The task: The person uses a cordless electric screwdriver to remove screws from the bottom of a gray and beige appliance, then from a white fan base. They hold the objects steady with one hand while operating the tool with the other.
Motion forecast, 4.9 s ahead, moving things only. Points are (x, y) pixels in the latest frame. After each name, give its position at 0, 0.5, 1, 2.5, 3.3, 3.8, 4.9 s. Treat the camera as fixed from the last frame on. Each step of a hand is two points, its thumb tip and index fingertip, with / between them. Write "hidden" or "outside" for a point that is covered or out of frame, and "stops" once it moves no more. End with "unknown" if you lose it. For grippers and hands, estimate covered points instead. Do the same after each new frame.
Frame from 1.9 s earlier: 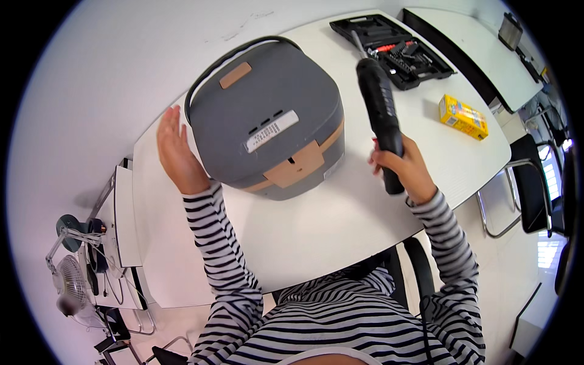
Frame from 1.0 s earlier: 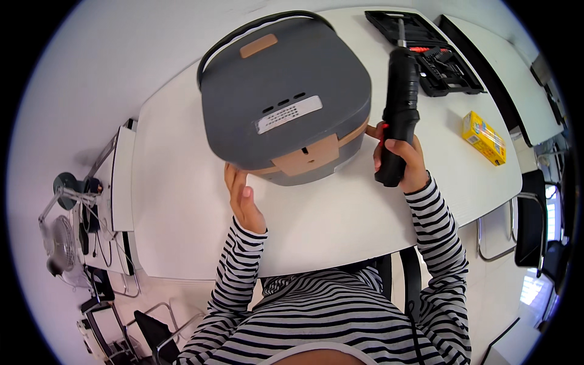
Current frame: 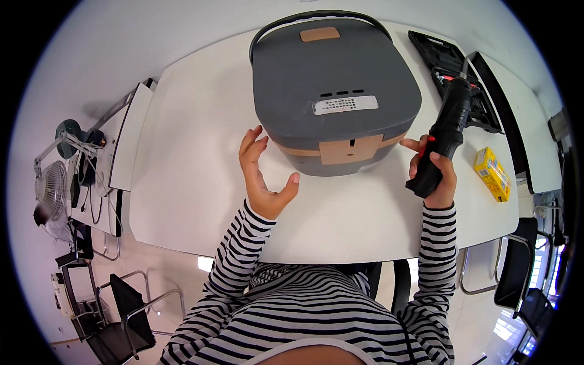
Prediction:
black cordless electric screwdriver: (450, 128) (456, 182) (448, 213) (428, 243) (388, 252) (379, 251) (380, 234)
left hand: (293, 172)/(265, 138) (287, 171)/(264, 139) (284, 172)/(263, 139) (350, 274)/(366, 255) (310, 233)/(321, 210) (299, 227)/(308, 204) (380, 297)/(389, 260)
right hand: (433, 153)/(423, 140) (452, 237)/(433, 209) (438, 269)/(419, 241) (411, 298)/(388, 264) (369, 308)/(370, 270) (368, 308)/(368, 271) (365, 288)/(391, 261)

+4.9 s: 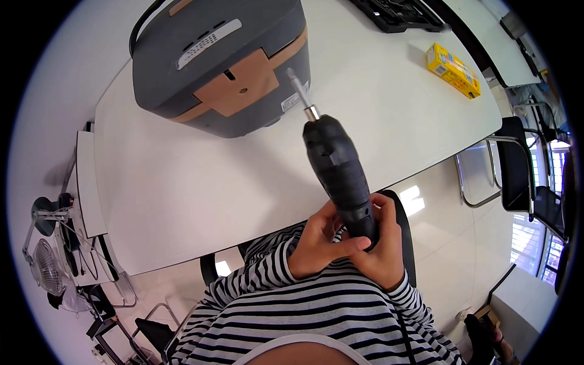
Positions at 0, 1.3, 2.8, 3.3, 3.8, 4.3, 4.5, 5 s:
black cordless electric screwdriver: (339, 172) (355, 175) (316, 189) stops
left hand: (366, 243)/(363, 197) (162, 137)/(129, 113) (143, 122)/(141, 82) stops
right hand: (347, 238)/(366, 197) (356, 254)/(347, 225) (336, 254)/(339, 226) stops

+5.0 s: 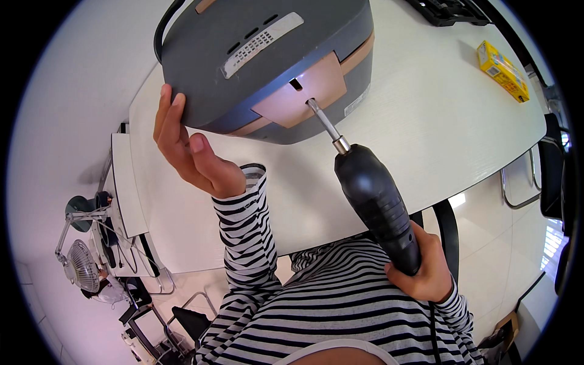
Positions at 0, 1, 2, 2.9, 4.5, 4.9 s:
black cordless electric screwdriver: (376, 200) (374, 200) (401, 208) (381, 197) stops
left hand: (189, 136)/(175, 93) (188, 136)/(171, 95) (188, 133)/(176, 91) (190, 132)/(175, 92) (192, 123)/(177, 94) (191, 122)/(176, 95)
right hand: (391, 268)/(395, 242) (389, 268)/(393, 240) (407, 275)/(406, 244) (396, 267)/(395, 237) (394, 271)/(396, 239) (394, 272)/(395, 238)

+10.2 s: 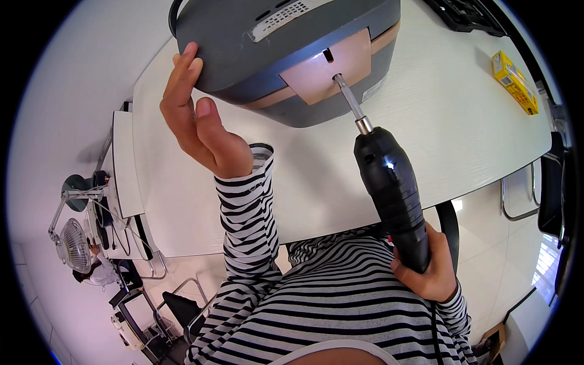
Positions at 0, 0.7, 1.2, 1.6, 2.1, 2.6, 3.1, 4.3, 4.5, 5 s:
black cordless electric screwdriver: (391, 189) (392, 188) (391, 188) (392, 188) (394, 189) (393, 188) (394, 188) (400, 193) (408, 196) (407, 214)
right hand: (397, 266)/(399, 231) (397, 265)/(400, 230) (397, 264)/(398, 228) (397, 264)/(400, 228) (397, 265)/(399, 228) (396, 265)/(399, 228) (396, 265)/(398, 227) (405, 264)/(402, 231) (421, 265)/(417, 223) (420, 270)/(420, 237)

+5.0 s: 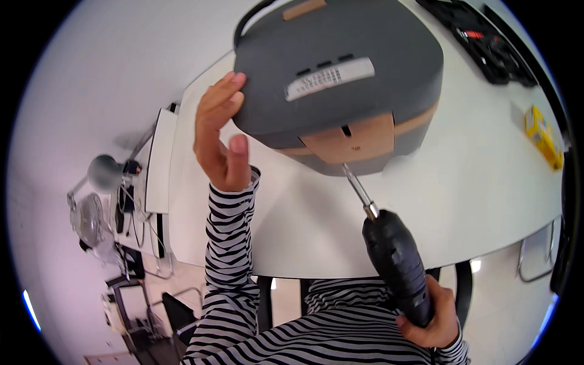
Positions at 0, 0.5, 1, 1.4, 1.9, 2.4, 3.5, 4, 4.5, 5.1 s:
gray and beige rice cooker: (338, 80) (346, 74) (347, 70) (344, 70) (342, 73) (351, 76) (339, 79) stops
black cordless electric screwdriver: (397, 260) (387, 261) (386, 258) (388, 256) (396, 262) (401, 274) (402, 280) (398, 280) stops
left hand: (242, 134)/(237, 94) (228, 121)/(244, 97) (225, 116)/(243, 93) (223, 116)/(240, 93) (222, 112)/(234, 98) (220, 108)/(229, 94) (211, 114)/(234, 76) (218, 118)/(236, 75) stops
right hand: (399, 321)/(407, 287) (369, 328)/(384, 300) (366, 327)/(381, 299) (367, 325)/(384, 298) (383, 326)/(412, 294) (377, 351)/(406, 312) (378, 360)/(401, 318) (374, 359)/(397, 318) (371, 357)/(398, 311) (370, 355)/(401, 311)

